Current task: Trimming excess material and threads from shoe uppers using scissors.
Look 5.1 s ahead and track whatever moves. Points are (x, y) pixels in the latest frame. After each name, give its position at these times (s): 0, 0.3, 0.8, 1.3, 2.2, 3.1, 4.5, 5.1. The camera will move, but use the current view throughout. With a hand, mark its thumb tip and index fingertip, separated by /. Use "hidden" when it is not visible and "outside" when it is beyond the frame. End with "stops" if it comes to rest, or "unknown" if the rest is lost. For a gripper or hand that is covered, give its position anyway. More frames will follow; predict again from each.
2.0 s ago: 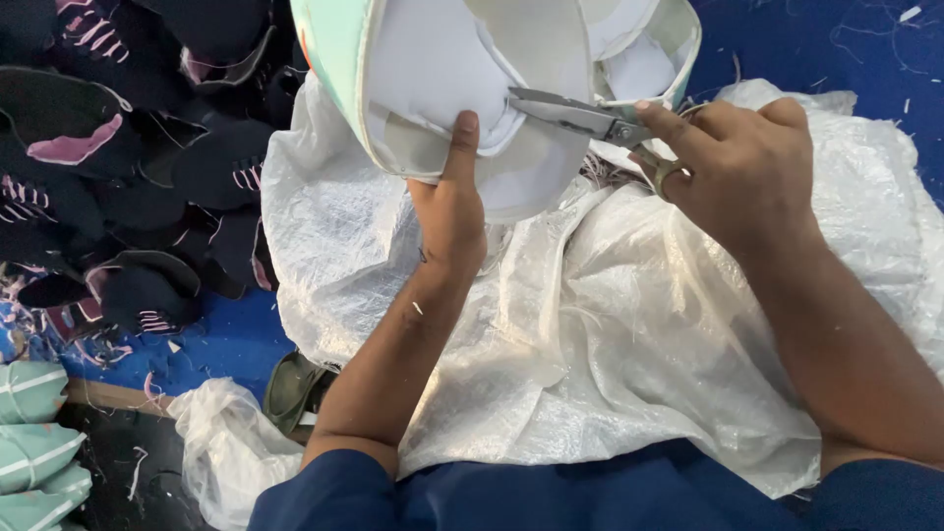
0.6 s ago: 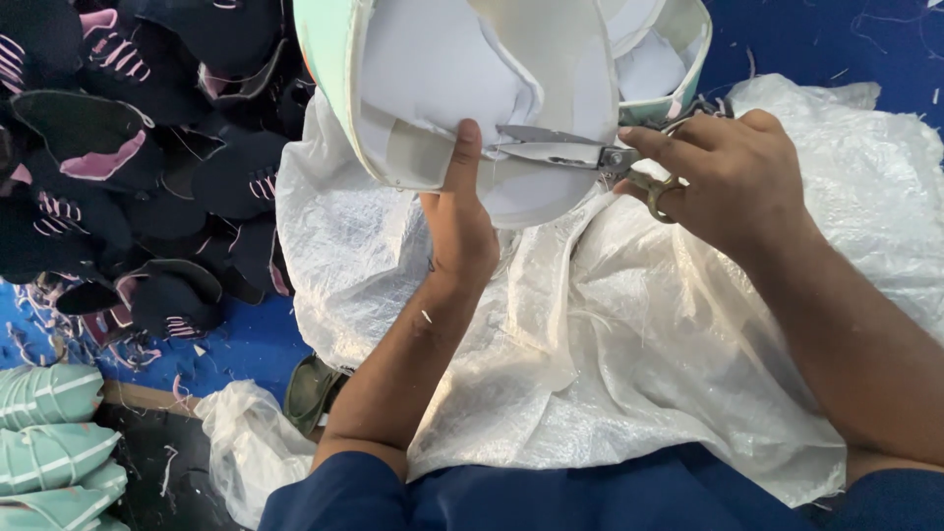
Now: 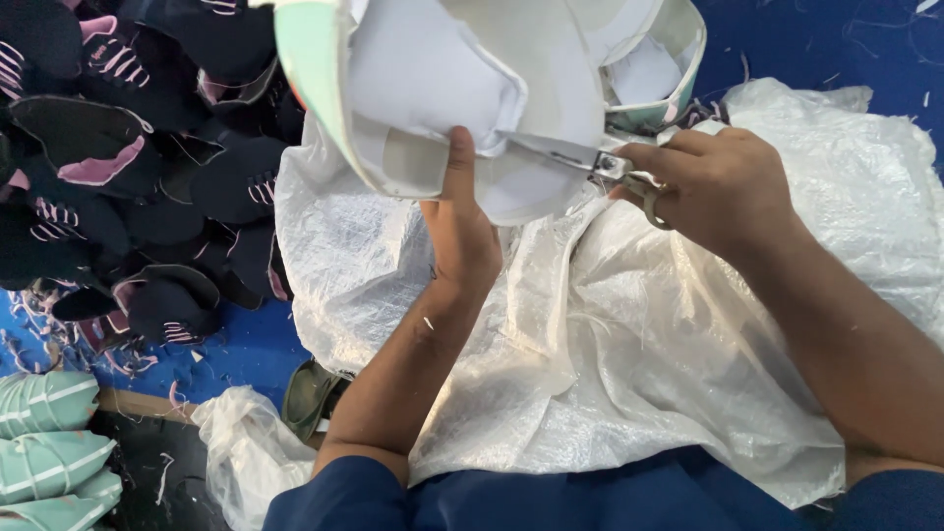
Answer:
metal scissors with yellowish handles: (605, 165) (638, 143) (657, 131) (652, 122) (800, 50) (703, 85) (619, 184) (608, 195)
mint and white shoe upper with orange stripes: (447, 91) (417, 82) (398, 85) (463, 94) (577, 125) (586, 199) (584, 253) (593, 262)
left hand: (459, 136)/(445, 108) (461, 140)/(436, 113) (445, 143)/(417, 102) (491, 154)/(476, 115) (538, 196)/(503, 153) (516, 111)/(517, 98) (500, 162)/(506, 158) (526, 174)/(521, 171)
right hand: (617, 196)/(626, 154) (626, 183)/(658, 141) (656, 168)/(686, 133) (640, 174)/(666, 140) (706, 127)/(742, 108) (649, 167)/(668, 140) (615, 249)/(644, 179) (641, 222)/(625, 185)

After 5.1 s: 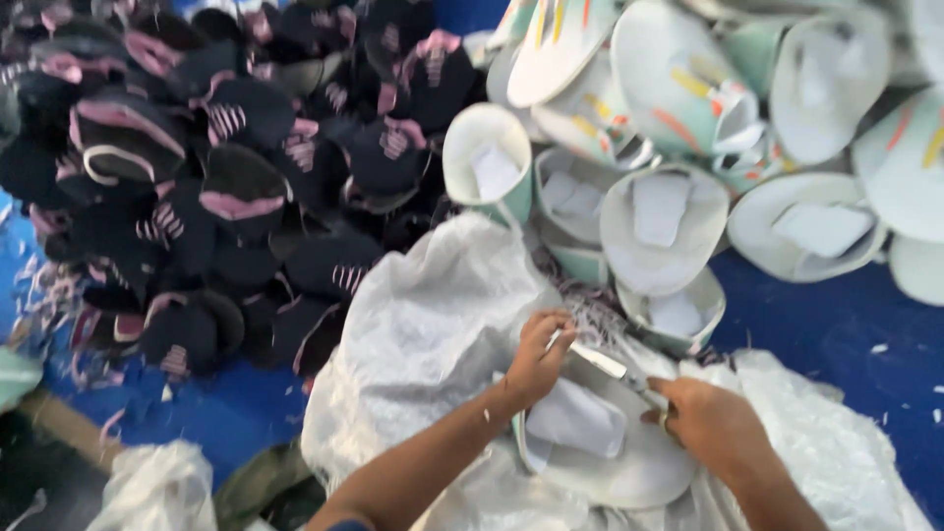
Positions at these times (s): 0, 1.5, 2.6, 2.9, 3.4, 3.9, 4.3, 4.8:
metal scissors with yellowish handles: (634, 381) (775, 321) (684, 356) (673, 357) (681, 357) (737, 367) (729, 352) (741, 349)
mint and white shoe upper with orange stripes: (602, 432) (658, 399) (583, 268) (602, 280) (608, 296) (594, 270) (653, 298) (670, 304)
left hand: (574, 336)/(571, 332) (622, 330)/(645, 294) (558, 294)/(555, 270) (575, 301)/(568, 280) (577, 314)/(577, 295) (574, 308)/(580, 298) (628, 349)/(631, 340) (640, 365)/(645, 360)
right hand: (655, 414)/(650, 379) (715, 363)/(725, 337) (678, 386)/(698, 347) (675, 388)/(690, 352) (687, 380)/(698, 355) (693, 379)/(738, 365) (686, 377)/(716, 358) (700, 370)/(722, 362)

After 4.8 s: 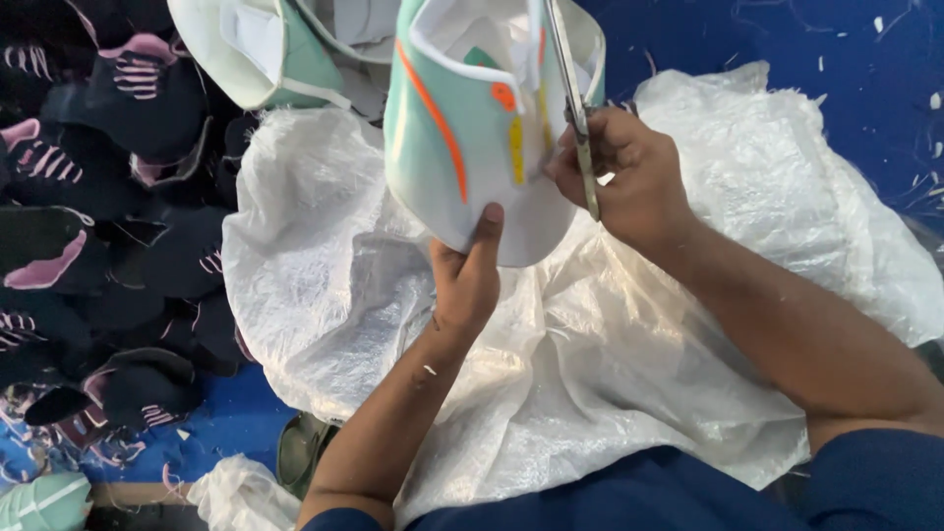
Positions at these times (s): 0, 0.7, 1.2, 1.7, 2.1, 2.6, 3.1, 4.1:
metal scissors with yellowish handles: (578, 121) (662, 49) (658, 59) (653, 65) (591, 137) (591, 163) (606, 109) (535, 170)
mint and white shoe upper with orange stripes: (484, 121) (426, 131) (484, 125) (484, 126) (479, 116) (428, 177) (457, 172) (301, 181)
left hand: (494, 210)/(503, 195) (408, 221)/(404, 177) (459, 225)/(457, 187) (465, 221)/(462, 184) (556, 258)/(483, 187) (368, 233)/(420, 172) (372, 251)/(453, 182) (394, 214)/(369, 180)
right hand: (551, 175)/(568, 149) (619, 116)/(638, 85) (600, 146)/(625, 112) (596, 148)/(619, 111) (553, 204)/(566, 179) (554, 186)/(575, 152) (558, 189)/(583, 154) (547, 216)/(547, 156)

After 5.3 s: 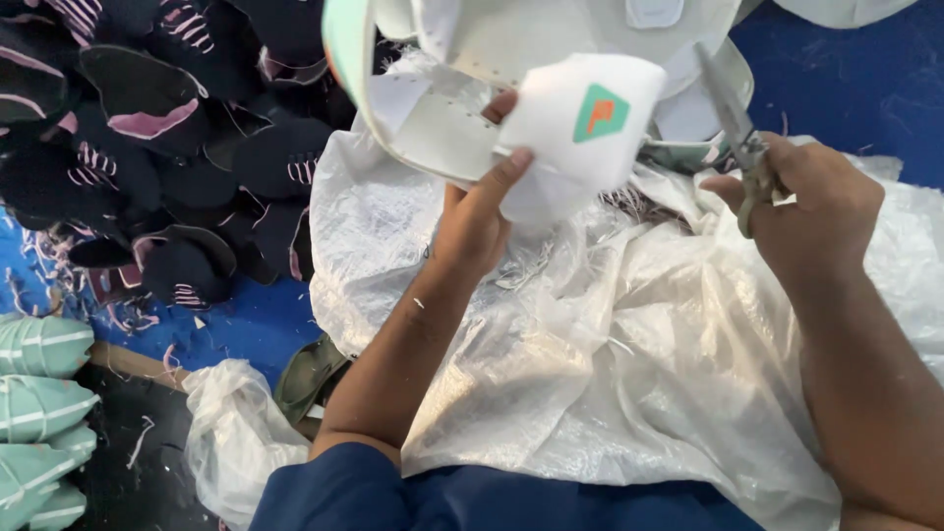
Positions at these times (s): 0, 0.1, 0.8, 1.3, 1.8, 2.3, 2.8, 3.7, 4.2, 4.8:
metal scissors with yellowish handles: (746, 150) (753, 138) (795, 110) (744, 140) (714, 175) (676, 181) (677, 195) (724, 151) (684, 210) (678, 190)
mint and white shoe upper with orange stripes: (487, 96) (500, 102) (623, 195) (591, 221) (515, 186) (562, 257) (537, 283) (651, 249) (476, 176) (499, 195)
left hand: (519, 153)/(507, 99) (527, 161)/(520, 99) (578, 261)/(601, 213) (534, 151)/(578, 141) (482, 123)/(524, 119) (496, 140)/(509, 131) (503, 141)/(517, 136) (645, 235)/(605, 159) (605, 212)/(582, 143) (534, 260)/(537, 220)
right hand: (699, 185)/(755, 144) (704, 183)/(759, 161) (735, 179)/(757, 142) (706, 207)/(713, 170) (687, 225)/(735, 161) (677, 210)/(690, 172) (667, 232)/(689, 190) (683, 212)/(701, 181) (655, 277)/(697, 208) (655, 256)/(692, 191)

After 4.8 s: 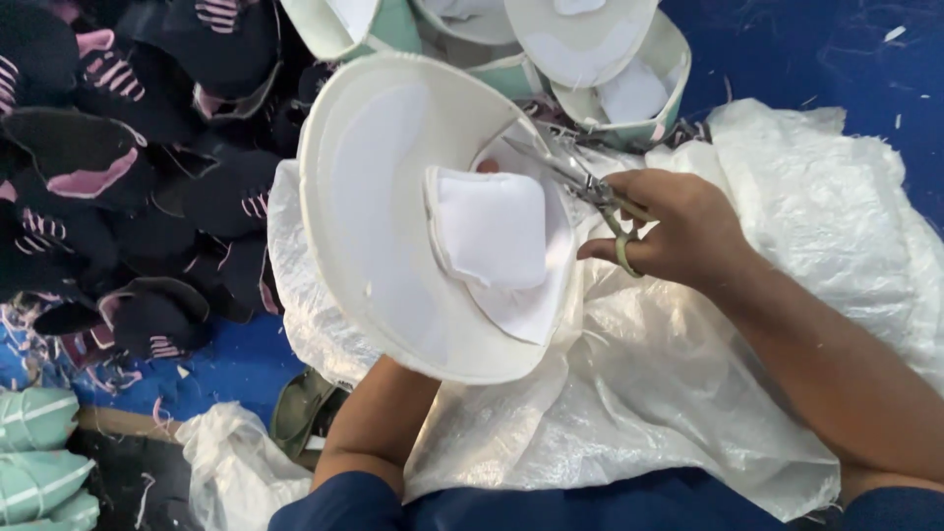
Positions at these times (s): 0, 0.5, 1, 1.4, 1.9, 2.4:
metal scissors with yellowish handles: (594, 192) (590, 192) (595, 175) (788, 48) (807, 17) (749, 59)
mint and white shoe upper with orange stripes: (435, 218) (420, 223) (398, 185) (550, 352) hidden hidden
left hand: (481, 276)/(479, 235) (478, 315)/(487, 286) (532, 334)/(550, 316) (529, 363)/(545, 359) outside (413, 181)/(407, 172)
right hand: (586, 259)/(608, 191) (586, 248)/(603, 203) (581, 237)/(601, 201) (718, 103)/(728, 88) (734, 65)/(744, 60) (698, 103)/(707, 98)

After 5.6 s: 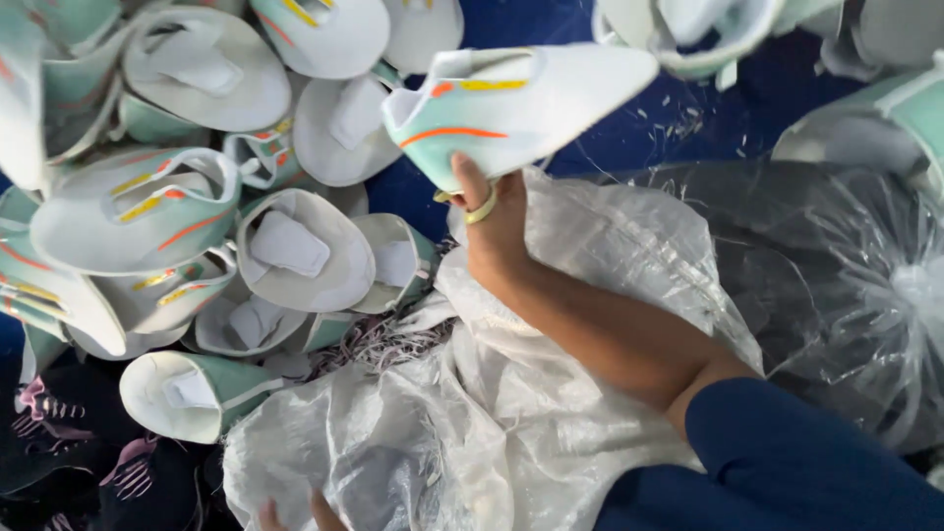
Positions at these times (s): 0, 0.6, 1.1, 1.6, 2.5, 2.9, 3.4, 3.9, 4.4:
metal scissors with yellowish handles: (469, 204) (514, 153) (553, 110) (518, 49) (467, 85) (346, 290) (385, 337) (415, 363) (409, 385)
mint and white shoe upper with orange stripes: (509, 106) (534, 73) outside outside (251, 174) (279, 389) (335, 424) stops
left hand: (312, 490)/(268, 503) (578, 123)/(557, 24) (388, 9)/outside outside (227, 168)/(232, 162) (275, 449)/(205, 475) (334, 464)/(339, 432) (350, 451)/(346, 433) (348, 457)/(348, 427)
right hand: (460, 156)/(467, 137) (466, 142)/(485, 119) (500, 132)/(522, 101) (496, 82)/(493, 68) (436, 123)/(444, 100) (362, 368)/(327, 320) (414, 374)/(403, 336) (438, 391)/(417, 353) (440, 410)/(415, 369)

